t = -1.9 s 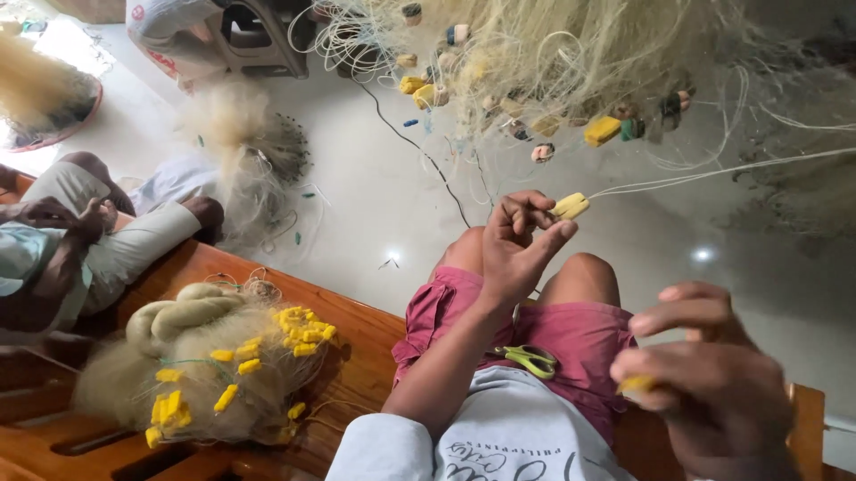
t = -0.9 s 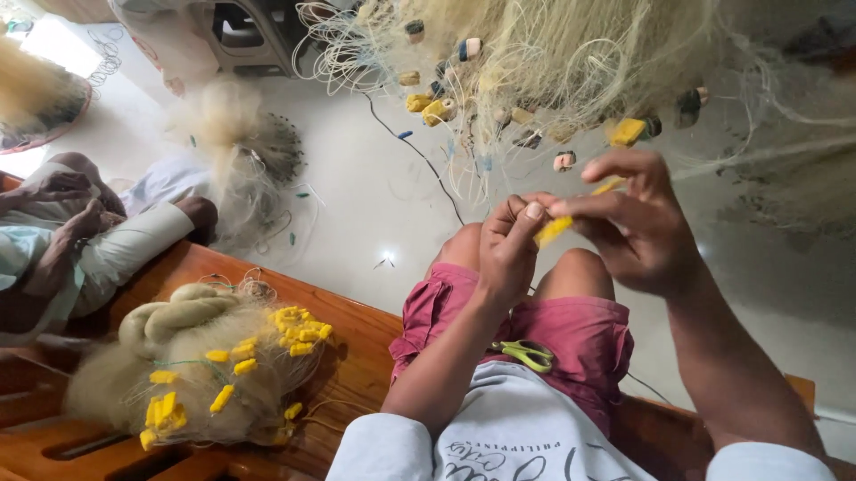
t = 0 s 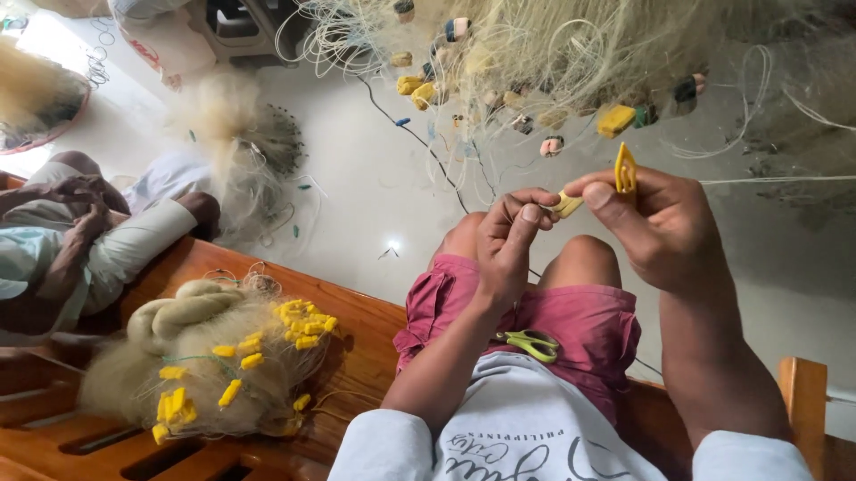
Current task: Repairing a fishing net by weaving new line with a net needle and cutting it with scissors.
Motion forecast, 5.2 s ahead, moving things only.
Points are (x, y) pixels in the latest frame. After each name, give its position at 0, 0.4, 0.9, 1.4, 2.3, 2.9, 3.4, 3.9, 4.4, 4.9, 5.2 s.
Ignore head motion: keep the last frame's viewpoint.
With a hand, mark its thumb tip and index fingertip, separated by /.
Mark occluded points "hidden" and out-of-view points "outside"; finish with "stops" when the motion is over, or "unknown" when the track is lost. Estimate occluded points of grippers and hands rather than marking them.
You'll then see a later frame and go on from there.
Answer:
yellow net needle: (625, 171) (619, 177) (583, 243) (637, 201) (798, 371) (693, 347) (697, 212) (651, 188) (757, 293) (771, 396) (738, 316)
pale yellow float: (566, 204) (562, 208) (552, 196) (561, 202) (605, 190) (604, 194) (596, 201) (598, 200) (631, 198) (627, 207) (625, 202)
left hand: (532, 210)/(537, 227) (537, 210)/(546, 216) (528, 208)/(523, 225) (520, 190)/(516, 214) (572, 198)/(566, 214) (583, 201)/(553, 214) (550, 180)/(550, 205) (552, 172)/(555, 200) (601, 196)/(598, 218) (607, 212)/(583, 238) (612, 217)/(576, 239)
right hand: (592, 190)/(570, 197) (575, 184)/(560, 188) (589, 251)/(564, 220) (594, 201)/(584, 189) (831, 406)/(838, 375) (681, 357)/(672, 343) (644, 209)/(640, 198) (616, 186)/(624, 168) (752, 315)/(770, 291) (783, 452)/outside (748, 315)/(755, 313)

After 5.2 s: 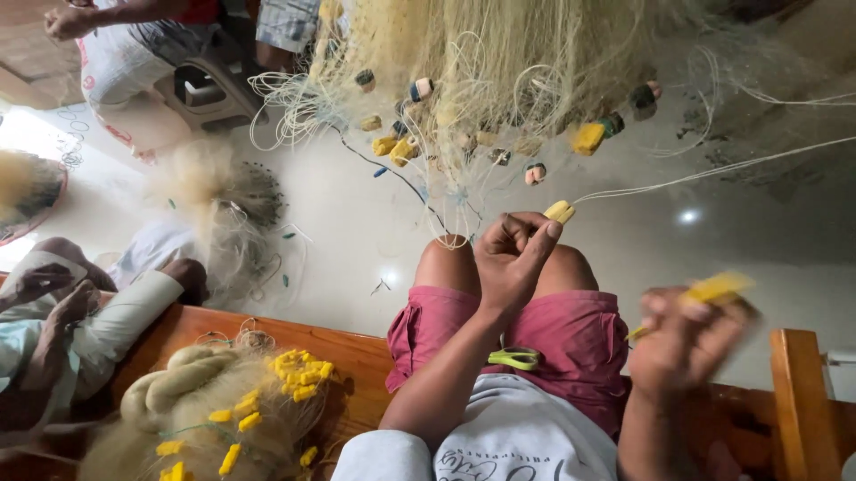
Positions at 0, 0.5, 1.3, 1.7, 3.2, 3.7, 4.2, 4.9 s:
yellow net needle: (689, 302) (609, 300) (688, 308) (622, 300) (519, 238) (504, 238) (508, 242) (525, 255)
green-handled scissors: (508, 359) (508, 359) (508, 359) (508, 359) (508, 359) (504, 354) (499, 353) (647, 228)
pale yellow float: (560, 212) (561, 200) (547, 188) (541, 190) (545, 198) (537, 204) (550, 217) (571, 233)
left hand: (551, 228)/(523, 253) (565, 210)/(530, 249) (546, 206)/(524, 228) (539, 209)/(514, 230) (501, 220)/(510, 222) (480, 222)/(489, 224) (491, 232)/(498, 233) (499, 233)/(506, 237)
right hand: (697, 300)/(703, 297) (587, 280)/(573, 271) (680, 289)/(669, 286) (606, 299)/(598, 292) (531, 355)/(523, 322) (526, 360)/(521, 351) (525, 360)/(492, 336) (696, 240)/(678, 202)

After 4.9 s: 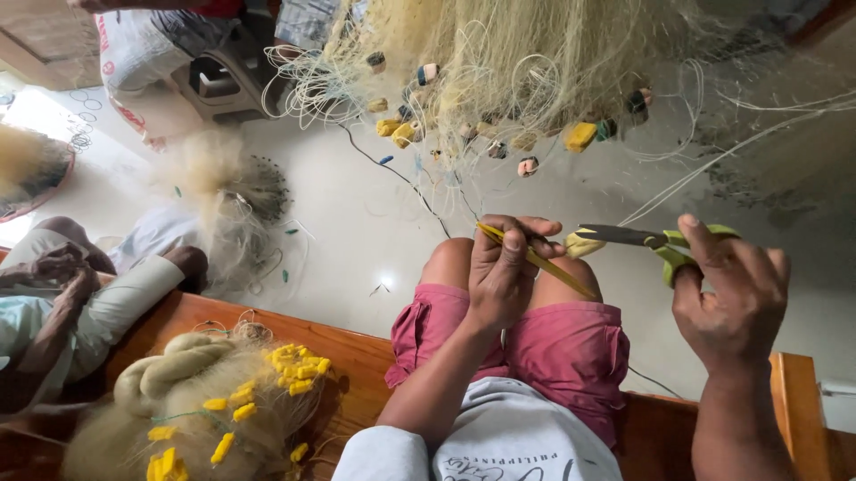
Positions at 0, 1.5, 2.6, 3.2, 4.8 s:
yellow net needle: (538, 261) (544, 263) (632, 220) outside outside
green-handled scissors: (659, 242) (653, 238) (554, 406) stops
pale yellow float: (584, 242) (592, 248) (685, 199) outside outside
fishing net with white line: (498, 67) (498, 67) (498, 67) (514, 62) (520, 55)
left hand: (514, 237)/(520, 242) (532, 242)/(538, 244) (650, 221)/(656, 227) (728, 209)/(760, 212) (431, 71)/(459, 42)
right hand: (704, 258)/(690, 220) (702, 246)/(676, 215) (653, 265)/(670, 233) outside outside

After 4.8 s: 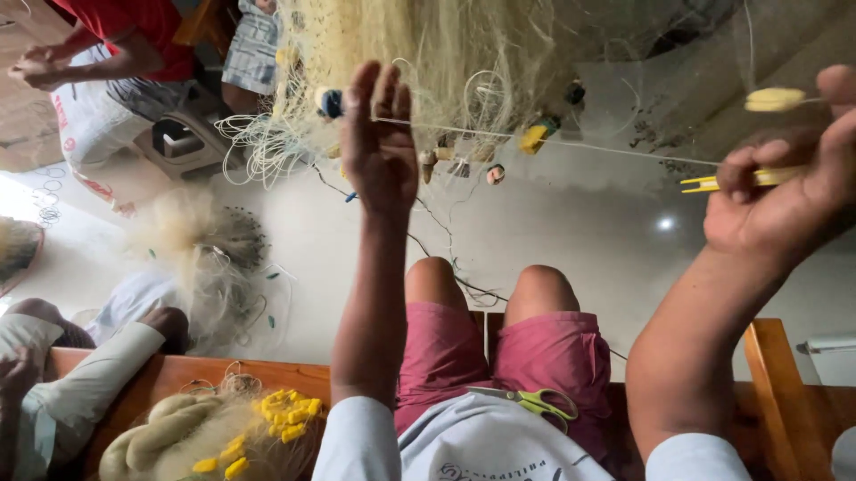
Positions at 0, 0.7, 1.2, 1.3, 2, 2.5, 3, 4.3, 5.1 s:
yellow net needle: (773, 176) (754, 171) (795, 178) (753, 193) (738, 197) (681, 207) (645, 228) (671, 227) (646, 222)
pale yellow float: (774, 100) (709, 99) (812, 87) (789, 93) (669, 118) (632, 127) (593, 143) (630, 141) (595, 138)
pink and dark blue float: (330, 103) (418, 203) (372, 201) (321, 218) (247, 229) (262, 215) (451, 153) stops
fishing net with white line: (435, 80) (421, 84) (446, 91) (445, 90) (429, 73) (407, 78) (416, 78) (435, 100) (430, 99)
left hand: (355, 105)/(376, 76) (445, 216)/(447, 185) (349, 200)/(380, 183) (282, 223)/(321, 195) (187, 216)/(207, 207) (229, 212)/(243, 209) (551, 220)/(545, 174) (536, 205)/(503, 196) (509, 208)/(511, 182)
right hand: outside/(824, 82) (807, 109)/(782, 97) (827, 156)/(847, 182) (843, 134)/(832, 117) (742, 152)/(720, 146) (651, 171)/(651, 171) (605, 201)/(607, 195) (657, 193)/(661, 194) (623, 191)/(629, 189)

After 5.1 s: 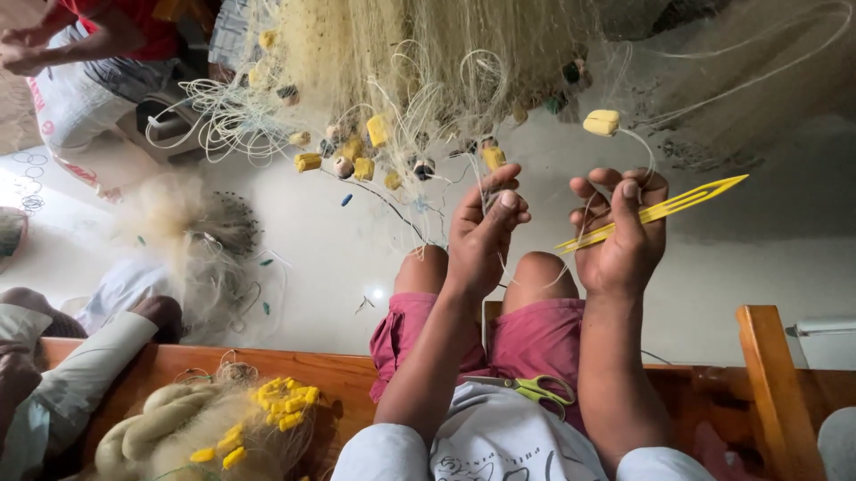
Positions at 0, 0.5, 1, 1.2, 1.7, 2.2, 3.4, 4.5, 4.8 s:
yellow net needle: (653, 212) (627, 208) (611, 203) (603, 203) (549, 366) (555, 364) (586, 228) (688, 172) (707, 164)
green-handled scissors: (524, 386) (524, 386) (524, 386) (524, 386) (524, 386) (535, 371) (551, 191) (710, 140) (734, 130)
pale yellow float: (602, 123) (568, 127) (559, 123) (549, 134) hidden hidden hidden hidden hidden
fishing net with white line: (428, 80) (434, 74) (447, 78) (449, 88) (441, 103) (406, 92) (412, 68) (424, 49) (430, 42)
left hand: (510, 197)/(512, 169) (473, 180)/(486, 186) (479, 201)/(490, 196) (480, 215)/(491, 213) (460, 242)/(467, 239) (420, 255)/(416, 241) (504, 199)/(464, 203) (486, 149)/(517, 126) (545, 126)/(561, 118)
right hand: (630, 180)/(635, 178) (603, 177)/(608, 175) (581, 181)/(586, 179) (568, 186)/(571, 185) (552, 395)/(526, 363) (570, 384)/(550, 365) (585, 210)/(581, 170) (621, 158)/(662, 133) (639, 148)/(680, 125)

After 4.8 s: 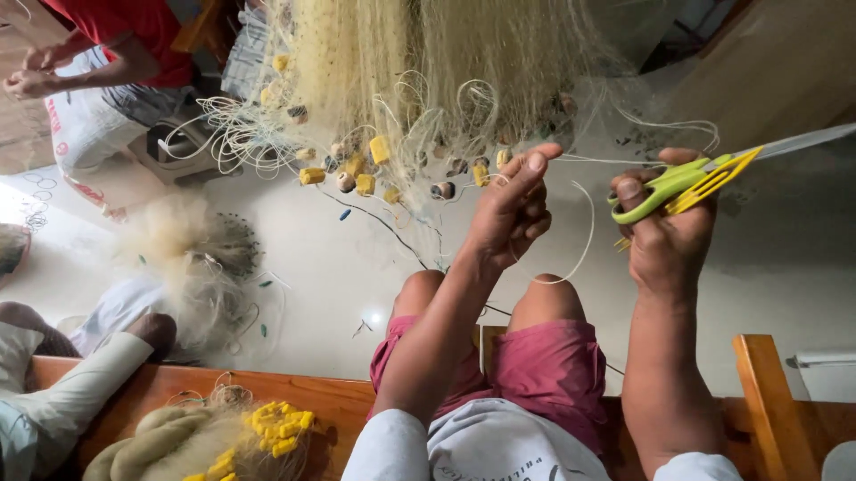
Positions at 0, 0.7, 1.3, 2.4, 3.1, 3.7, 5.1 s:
yellow net needle: (690, 196) (660, 186) (580, 231) (541, 401) (618, 186) (590, 149) hidden
green-handled scissors: (709, 167) (667, 165) (564, 220) (536, 408) stops
fishing net with white line: (435, 83) (442, 94) (430, 98) (404, 96) (428, 105) (435, 104) (401, 120)
left hand: (540, 160)/(555, 152) (509, 211)/(510, 211) (494, 220)/(497, 216) (412, 233)/(411, 222) (519, 251)/(488, 210) (524, 232)/(485, 209) (432, 248)/(408, 206)
right hand: (627, 181)/(664, 160) (594, 183)/(624, 162) (554, 227)/(560, 182) (560, 417)/(542, 401) (632, 190)/(589, 197) (602, 144)/(562, 146) unknown

